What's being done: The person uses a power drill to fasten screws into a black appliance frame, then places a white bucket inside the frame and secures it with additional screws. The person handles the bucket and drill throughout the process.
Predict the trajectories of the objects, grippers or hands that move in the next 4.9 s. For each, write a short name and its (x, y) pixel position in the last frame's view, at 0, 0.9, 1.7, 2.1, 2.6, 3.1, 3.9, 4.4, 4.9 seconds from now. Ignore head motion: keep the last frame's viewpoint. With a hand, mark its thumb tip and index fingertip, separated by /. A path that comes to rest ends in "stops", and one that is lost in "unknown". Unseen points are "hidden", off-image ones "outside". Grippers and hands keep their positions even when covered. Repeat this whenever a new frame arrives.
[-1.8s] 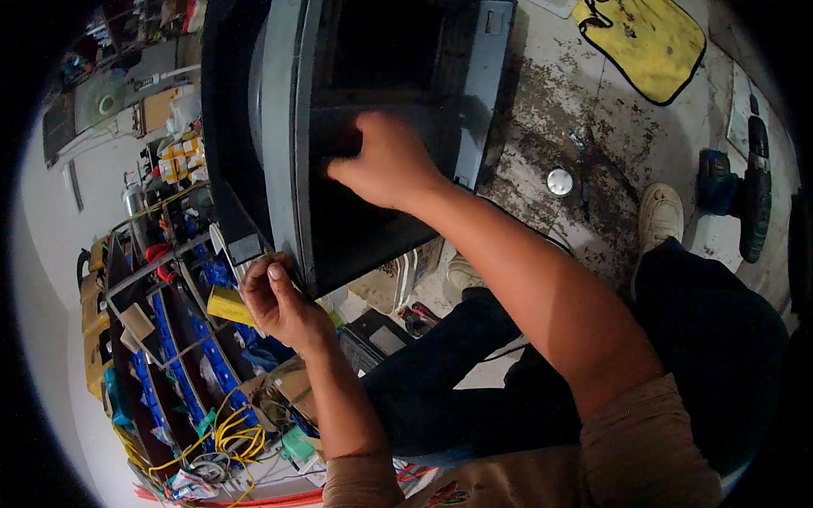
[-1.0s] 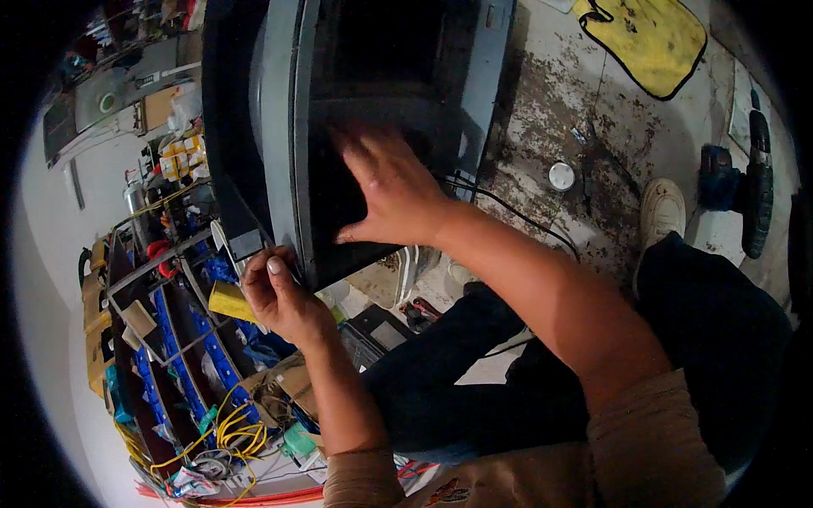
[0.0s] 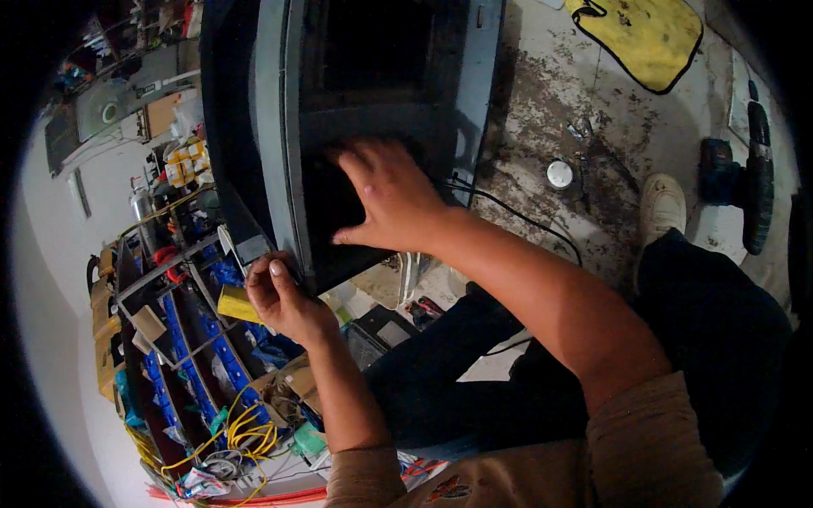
black cordless power drill: (752, 178) (752, 178) (752, 178) (752, 178) (752, 178) (752, 178) (744, 199) (663, 274) (655, 273)
black and grey appliance frame: (349, 132) (351, 137) (350, 139) (351, 138) (350, 132) (345, 163) stops
black plastic cover box: (337, 190) (337, 185) (335, 185) (338, 183) (357, 212) stops
small metal screw: hidden hidden hidden hidden hidden hidden (402, 265) (380, 276) (372, 266)
left hand: (273, 264)/(268, 260) (273, 268)/(268, 261) (272, 268)/(269, 261) (273, 264)/(268, 259) (273, 255)/(271, 250) (365, 333)/(358, 322) (401, 270)/(404, 256) (374, 278)/(373, 258) (371, 275)/(373, 257)
right hand: (339, 233)/(337, 152) (329, 185)/(344, 143) (329, 183)/(339, 148) (320, 182)/(331, 138) (325, 183)/(338, 135) (725, 207)/(734, 171) (737, 203)/(735, 168) (657, 269)/(655, 235) (653, 268)/(642, 232)

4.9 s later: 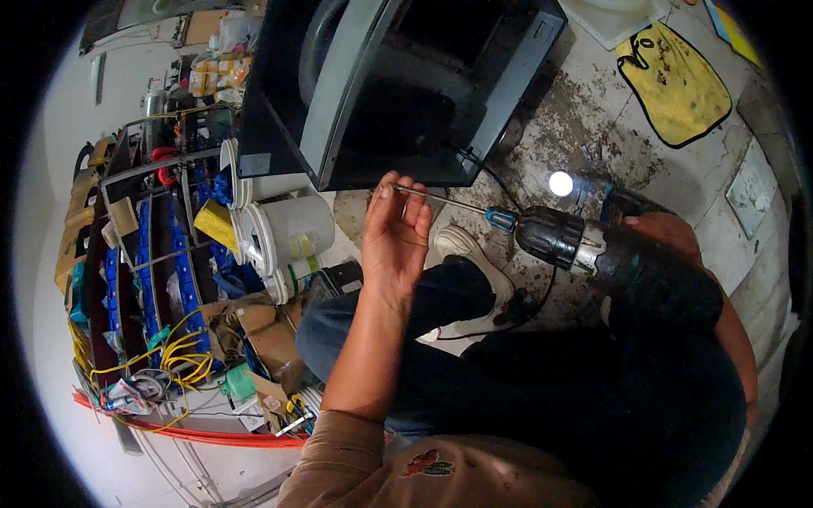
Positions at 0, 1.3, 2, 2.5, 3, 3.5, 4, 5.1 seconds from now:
black cordless power drill: (631, 262) (551, 263) (545, 255) (547, 254) (544, 253) (554, 226) (536, 254) (517, 254)
black and grey appliance frame: (391, 89) (391, 89) (391, 89) (391, 89) (391, 89) (391, 89) (391, 89) (388, 116)
small metal screw: (387, 184) (366, 155) (363, 147) (366, 149) (367, 148) (363, 151) hidden hidden
left hand: (384, 190)/(390, 178) (365, 161)/(373, 154) (362, 155)/(370, 150) (362, 153)/(374, 148) (362, 156)/(377, 149) (358, 159)/(375, 152) (279, 212)/(286, 196) (300, 109)/(318, 124)
right hand: (630, 261)/(627, 223) (586, 239)/(556, 211) (582, 228)/(547, 198) (584, 227)/(548, 196) (582, 227)/(546, 197) (567, 247)/(545, 192) (570, 230)/(544, 197) (556, 230)/(543, 209)

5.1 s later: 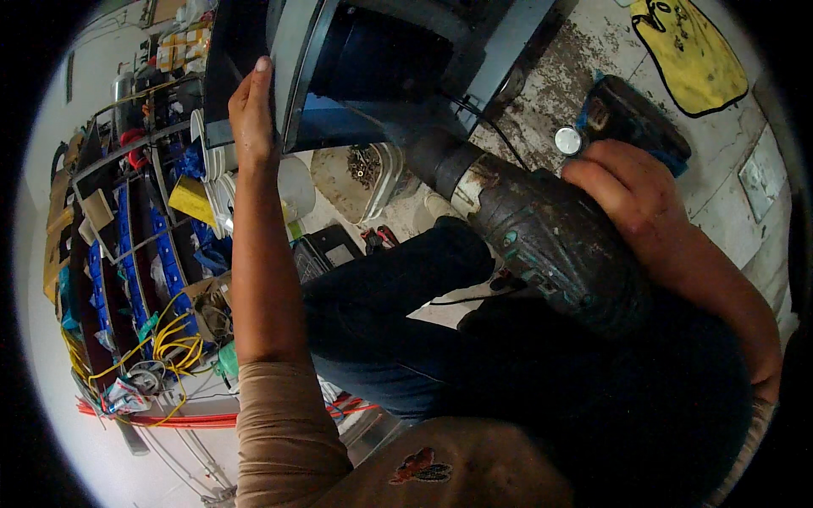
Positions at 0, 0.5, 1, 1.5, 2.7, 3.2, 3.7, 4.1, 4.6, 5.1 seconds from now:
black cordless power drill: (546, 229) (548, 228) (783, 199) (750, 216) (717, 228) (709, 230) (715, 226) (644, 217) (612, 200) (598, 192)
black and grey appliance frame: (368, 63) (366, 63) (384, 33) stops
small metal screw: hidden hidden hidden (606, 108) (478, 120) (464, 164) (431, 163) (462, 113) (435, 102) (437, 103)
left hand: (259, 57)/(282, 74) (261, 62)/(282, 70) (525, 138)/(536, 114) (605, 114)/(610, 102) (471, 126)/(482, 111) (465, 167)/(473, 158) (420, 169)/(432, 155) (455, 115)/(461, 106) (431, 104)/(439, 99) (430, 101)/(442, 102)
right hand: (590, 199)/(576, 173) (588, 195)/(568, 165) (763, 236)/(773, 204) (731, 242)/(738, 211) (703, 270)/(712, 213) (699, 242)/(689, 200) (708, 247)/(707, 206) (668, 212)/(645, 177) (630, 189)/(606, 160) (620, 173)/(593, 150)

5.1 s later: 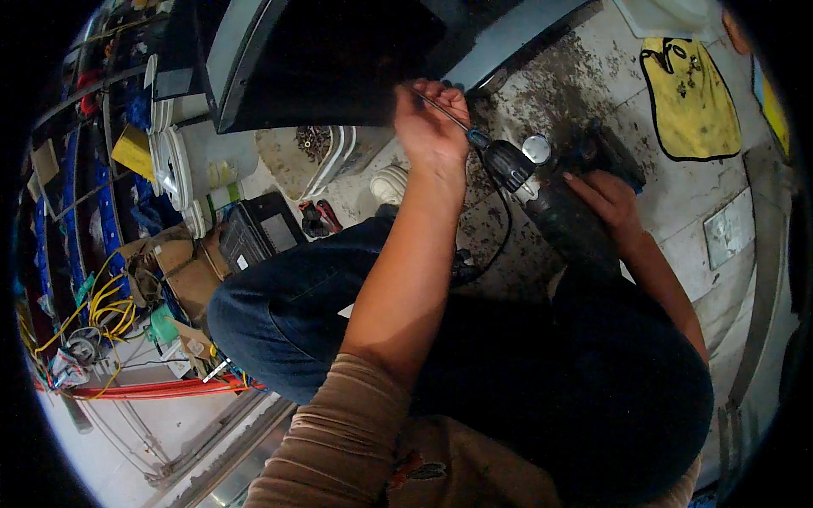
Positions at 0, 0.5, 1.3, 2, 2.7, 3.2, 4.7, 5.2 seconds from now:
black cordless power drill: (561, 216) (559, 214) (539, 235) (531, 227) (533, 225) (567, 196) (552, 207) (691, 244)
black and grey appliance frame: (349, 44) (349, 44) (349, 44) (346, 54) (346, 51) (419, 45) (428, 37) (357, 41)
left hand: (400, 84)/(413, 87) (385, 89)/(411, 83) (184, 107)/(195, 86) (201, 55)/(230, 14) (206, 48)/(233, 6) (216, 37)/(233, 4) (220, 42)/(233, 7) (225, 72)/(213, 36)
right hand: (588, 201)/(567, 174) (584, 197)/(561, 173) (570, 215)/(559, 193) (566, 210)/(553, 190) (567, 210)/(553, 186) (582, 204)/(573, 174) (580, 201)/(562, 177) (678, 253)/(685, 231)

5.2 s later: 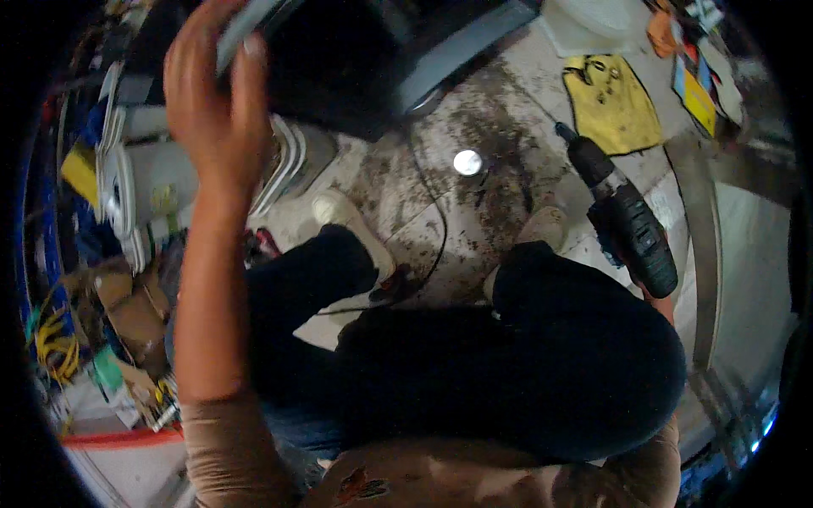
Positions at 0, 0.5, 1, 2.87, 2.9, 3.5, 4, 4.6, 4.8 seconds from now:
black cordless power drill: (629, 222) (633, 250) (636, 238) (512, 206) (510, 205) (513, 196) (507, 206) (508, 197) (501, 195)
black and grey appliance frame: (337, 51) (378, 7) stops
small metal screw: hidden (539, 142) (546, 130) (402, 40) (401, 38) (405, 36) stops
left hand: (257, 34)/(256, 2) (530, 154)/(537, 144) (538, 140)/(546, 132) (397, 54)/(408, 47) stops
right hand: (619, 232)/(622, 212) (609, 265)/(625, 242) (615, 256)/(625, 235) (527, 212)/(524, 177) (526, 211)/(521, 175) (528, 206)/(528, 168) (525, 205)/(521, 169) (530, 205)/(525, 165) (523, 197)/(516, 162)

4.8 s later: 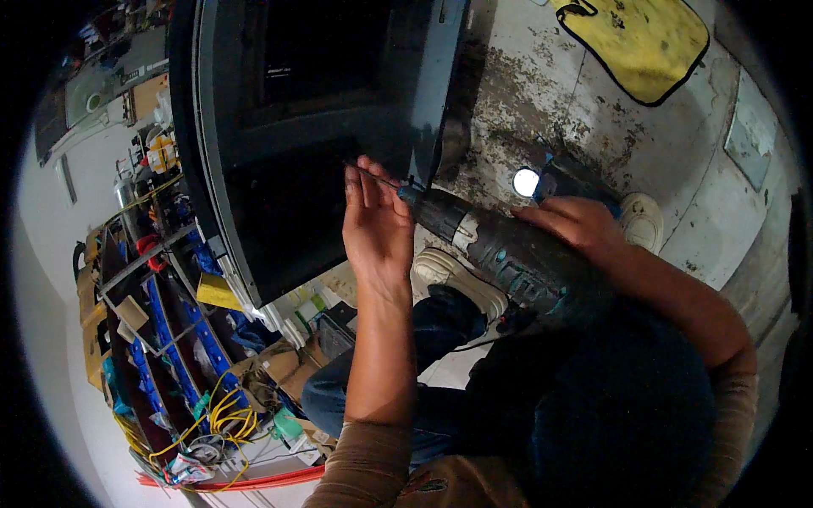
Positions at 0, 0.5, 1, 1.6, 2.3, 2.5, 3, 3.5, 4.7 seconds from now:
black cordless power drill: (521, 257) (510, 265) (510, 262) (605, 222) (732, 159) (734, 163) (748, 167) (743, 160) (766, 117)
left hand: (350, 185)/(358, 165) (273, 237)/(216, 194) (266, 241)/(214, 193) (256, 240)/(207, 205) (329, 197)/(320, 155) (323, 202)/(319, 160) (372, 267)/(378, 240) (421, 317)/(427, 296) (438, 302)/(443, 279)
right hand: (552, 242)/(523, 211) (549, 246)/(534, 226) (548, 242)/(532, 222) (605, 215)/(599, 187) (718, 145)/(732, 126) (717, 145)/(733, 130) (713, 172)/(733, 158) (711, 192)/(729, 183) outside

